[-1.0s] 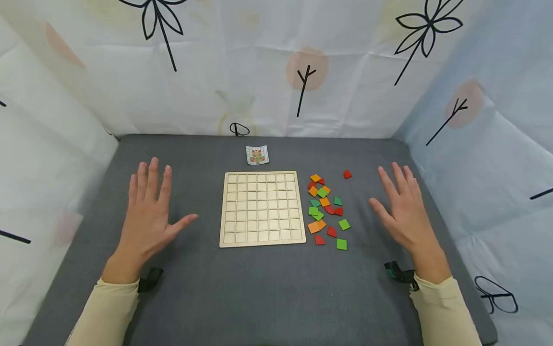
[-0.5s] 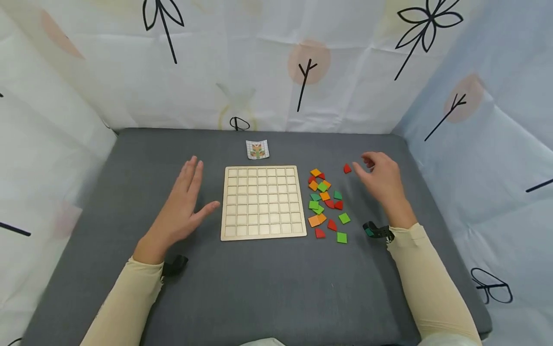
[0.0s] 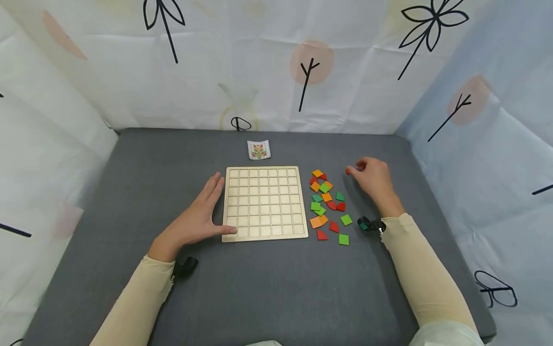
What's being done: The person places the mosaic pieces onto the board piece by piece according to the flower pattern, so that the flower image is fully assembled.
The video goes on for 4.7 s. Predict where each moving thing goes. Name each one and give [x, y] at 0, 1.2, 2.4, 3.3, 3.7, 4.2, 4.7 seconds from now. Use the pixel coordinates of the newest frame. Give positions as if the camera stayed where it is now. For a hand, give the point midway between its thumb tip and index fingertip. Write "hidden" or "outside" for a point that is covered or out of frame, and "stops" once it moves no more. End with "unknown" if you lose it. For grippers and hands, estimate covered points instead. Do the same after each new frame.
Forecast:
red quarter-circle tile: [348, 171] [348, 171] [337, 167] [310, 166] [300, 167] [290, 169] [283, 173]
right hand: [353, 167] [352, 170] [340, 169] [310, 169] [300, 169] [290, 170] [282, 173]

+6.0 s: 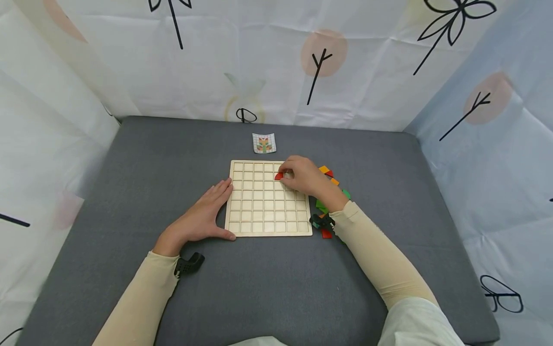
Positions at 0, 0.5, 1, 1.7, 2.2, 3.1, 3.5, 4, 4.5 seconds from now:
right hand: [278, 178] [281, 175] [309, 165] [329, 169] [330, 173] [332, 179] [333, 175] [326, 172] [322, 176]

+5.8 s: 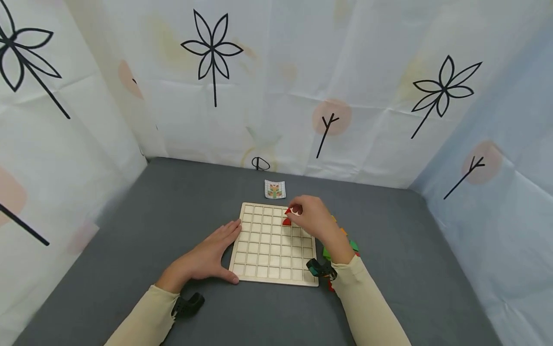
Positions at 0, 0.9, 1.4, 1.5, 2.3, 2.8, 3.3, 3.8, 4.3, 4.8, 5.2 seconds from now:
red triangle tile: [288, 210] [278, 217] stops
right hand: [287, 214] [276, 220] [278, 220] [277, 221] [279, 217] [315, 207] [328, 213] [328, 220] stops

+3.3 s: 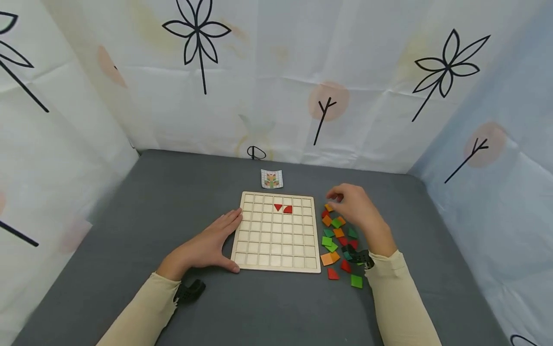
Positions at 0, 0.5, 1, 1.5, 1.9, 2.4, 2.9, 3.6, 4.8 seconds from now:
red quarter-circle tile: [325, 214] [325, 214] [324, 213] [325, 211] [324, 211] [323, 210] [312, 201] [287, 198] [267, 205]
right hand: [327, 203] [327, 210] [327, 213] [325, 212] [325, 214] [324, 212] [311, 206] [285, 201] [266, 209]

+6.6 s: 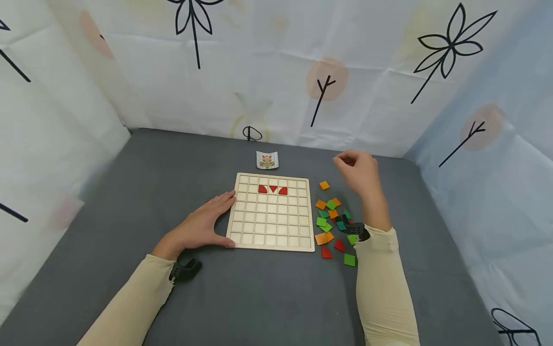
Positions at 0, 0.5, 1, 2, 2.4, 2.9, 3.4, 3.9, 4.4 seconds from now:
right hand: [335, 159] [349, 166] [350, 167] [355, 177] [358, 175] [347, 174] [332, 175] [328, 182] [325, 185]

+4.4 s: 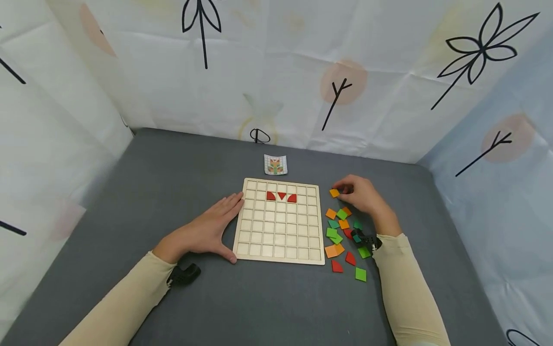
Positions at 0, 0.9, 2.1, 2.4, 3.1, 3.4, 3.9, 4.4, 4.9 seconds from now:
orange square tile: [334, 193] [330, 188] [304, 186] [296, 189] [280, 197] [276, 200] [271, 205] stops
right hand: [336, 192] [331, 190] [305, 190] [297, 195] [280, 201] [275, 205] [270, 208] [270, 209] [275, 205]

